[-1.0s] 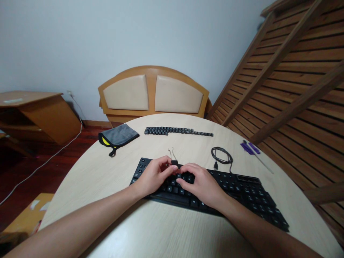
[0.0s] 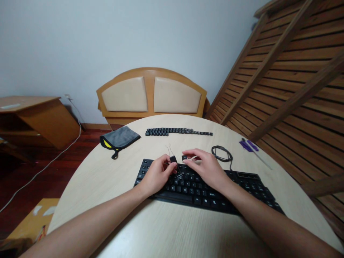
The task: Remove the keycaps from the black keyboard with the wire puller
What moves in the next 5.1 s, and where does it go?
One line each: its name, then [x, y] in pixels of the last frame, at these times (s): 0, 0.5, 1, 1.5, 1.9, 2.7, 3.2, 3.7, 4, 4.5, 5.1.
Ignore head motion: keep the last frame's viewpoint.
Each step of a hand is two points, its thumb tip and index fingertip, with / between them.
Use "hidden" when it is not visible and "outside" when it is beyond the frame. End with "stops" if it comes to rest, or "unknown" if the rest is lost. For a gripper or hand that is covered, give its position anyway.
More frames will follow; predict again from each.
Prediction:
wire keycap puller: [173, 160] [173, 160] [173, 161] [174, 161] [174, 161] [175, 161] [176, 164] [176, 166] [180, 176] [173, 163] [173, 166]
black keyboard: [204, 188] [204, 188] [204, 188] [204, 188] [204, 188] [203, 188] [197, 189] stops
black keycap: [184, 157] [174, 133] [171, 134] stops
left hand: [177, 162]/[174, 166] [176, 164]/[173, 168] [175, 165]/[173, 168] [176, 164]/[173, 168] [176, 165]/[173, 168] [178, 165]/[174, 170] [178, 167]/[176, 173] [179, 169]/[179, 176] [182, 180]/[179, 184] [177, 167]/[173, 173] [179, 171]/[177, 173]
right hand: [184, 160]/[182, 155] [176, 135]/[173, 132] [173, 136]/[171, 133] [171, 136]/[170, 133] [171, 136]/[169, 133] [197, 206]/[186, 170] [183, 208]/[178, 177] [182, 210]/[178, 178] [181, 207]/[178, 179] [179, 184]/[178, 178] [183, 182]/[182, 173]

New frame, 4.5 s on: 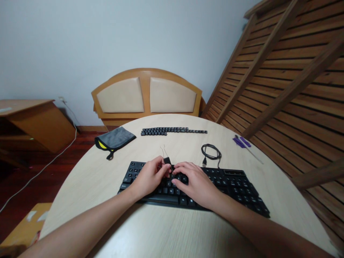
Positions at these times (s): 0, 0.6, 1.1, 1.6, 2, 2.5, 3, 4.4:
black keycap: hidden [176, 174] [177, 174] [177, 178] [177, 177] [177, 175] [180, 161] [169, 132]
right hand: [174, 181]/[173, 176] [178, 179]/[177, 171] [177, 176]/[178, 172] [177, 182]/[177, 173] [176, 180]/[179, 169] [177, 181]/[176, 174] [181, 164]/[178, 160] [171, 135]/[169, 132]

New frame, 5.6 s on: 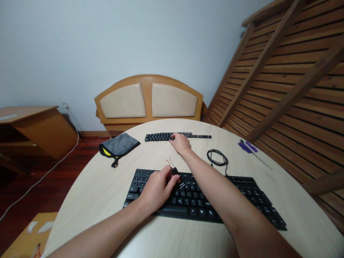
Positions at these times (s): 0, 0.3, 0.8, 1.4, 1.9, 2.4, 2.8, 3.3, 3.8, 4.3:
wire keycap puller: [175, 172] [175, 172] [174, 171] [175, 172] [174, 172] [171, 169] [173, 169] [176, 181] [176, 178] [171, 171]
black keyboard: [198, 196] [198, 196] [198, 196] [198, 196] [198, 196] [195, 193] [189, 199] stops
left hand: [177, 176]/[176, 179] [177, 176]/[177, 179] [178, 175]/[176, 179] [178, 175]/[177, 179] [178, 176]/[176, 179] [176, 174]/[175, 178] [177, 174]/[174, 182] [179, 186]/[175, 189] [177, 184]/[172, 188] [176, 175]/[173, 180]
right hand: [171, 140]/[172, 137] [176, 145]/[176, 135] [178, 147]/[175, 145] [178, 146]/[173, 143] [185, 168]/[184, 164] [193, 222]/[189, 175] [187, 224]/[181, 186] [188, 222]/[183, 186] [182, 196]/[180, 188] [178, 191]/[178, 189]

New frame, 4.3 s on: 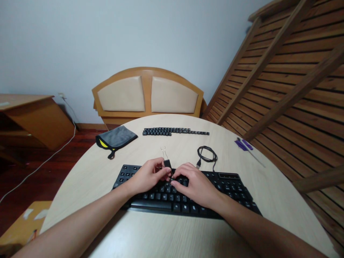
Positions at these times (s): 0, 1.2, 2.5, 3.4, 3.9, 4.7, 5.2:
wire keycap puller: [167, 164] [170, 165] [166, 162] [167, 162] [166, 162] [170, 166] [173, 169]
black keycap: [171, 178] [173, 181] [175, 133] stops
left hand: [172, 168]/[169, 173] [172, 171]/[167, 177] [169, 166]/[167, 172] [170, 166]/[167, 172] [170, 167]/[168, 172] [174, 170]/[172, 176] [176, 174]/[171, 183]
right hand: [173, 183]/[173, 181] [172, 184]/[172, 180] [177, 135]/[174, 132] [174, 136]/[173, 133] [179, 150]/[179, 138] [183, 203]/[177, 174] [180, 201]/[176, 178]

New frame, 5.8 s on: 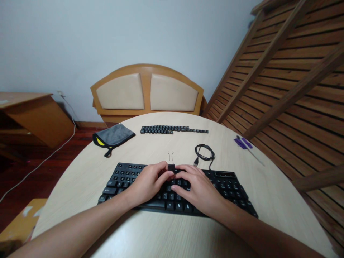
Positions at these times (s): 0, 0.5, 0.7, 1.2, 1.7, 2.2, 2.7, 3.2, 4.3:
black keycap: hidden [173, 178] [174, 179] [174, 182] [173, 183] [173, 177] [177, 124] [176, 131] [175, 133]
left hand: [172, 171]/[168, 179] [171, 167]/[170, 173] [171, 167]/[170, 173] [173, 172]/[168, 179] [172, 173]/[167, 179] [170, 169]/[167, 175] stops
right hand: [173, 186]/[172, 179] [174, 178]/[172, 177] [173, 181]/[173, 175] [174, 185]/[175, 175] [173, 185]/[173, 183] [176, 175]/[174, 175] [177, 126]/[175, 123] [177, 134]/[175, 131] [176, 144]/[177, 138]

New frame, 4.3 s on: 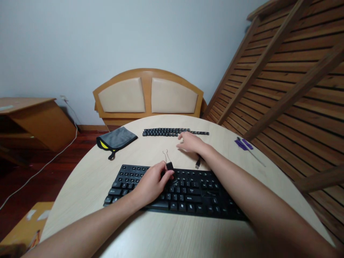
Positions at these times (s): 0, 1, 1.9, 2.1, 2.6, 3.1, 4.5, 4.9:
black keycap: hidden hidden hidden [176, 180] [177, 180] [177, 179] [183, 123] [181, 133]
right hand: [178, 146]/[179, 140] [176, 201]/[174, 178] [176, 187]/[175, 183] [177, 184]/[176, 181] [177, 184]/[178, 179] [178, 181]/[178, 181] [183, 124]/[182, 122] [181, 136]/[180, 134]

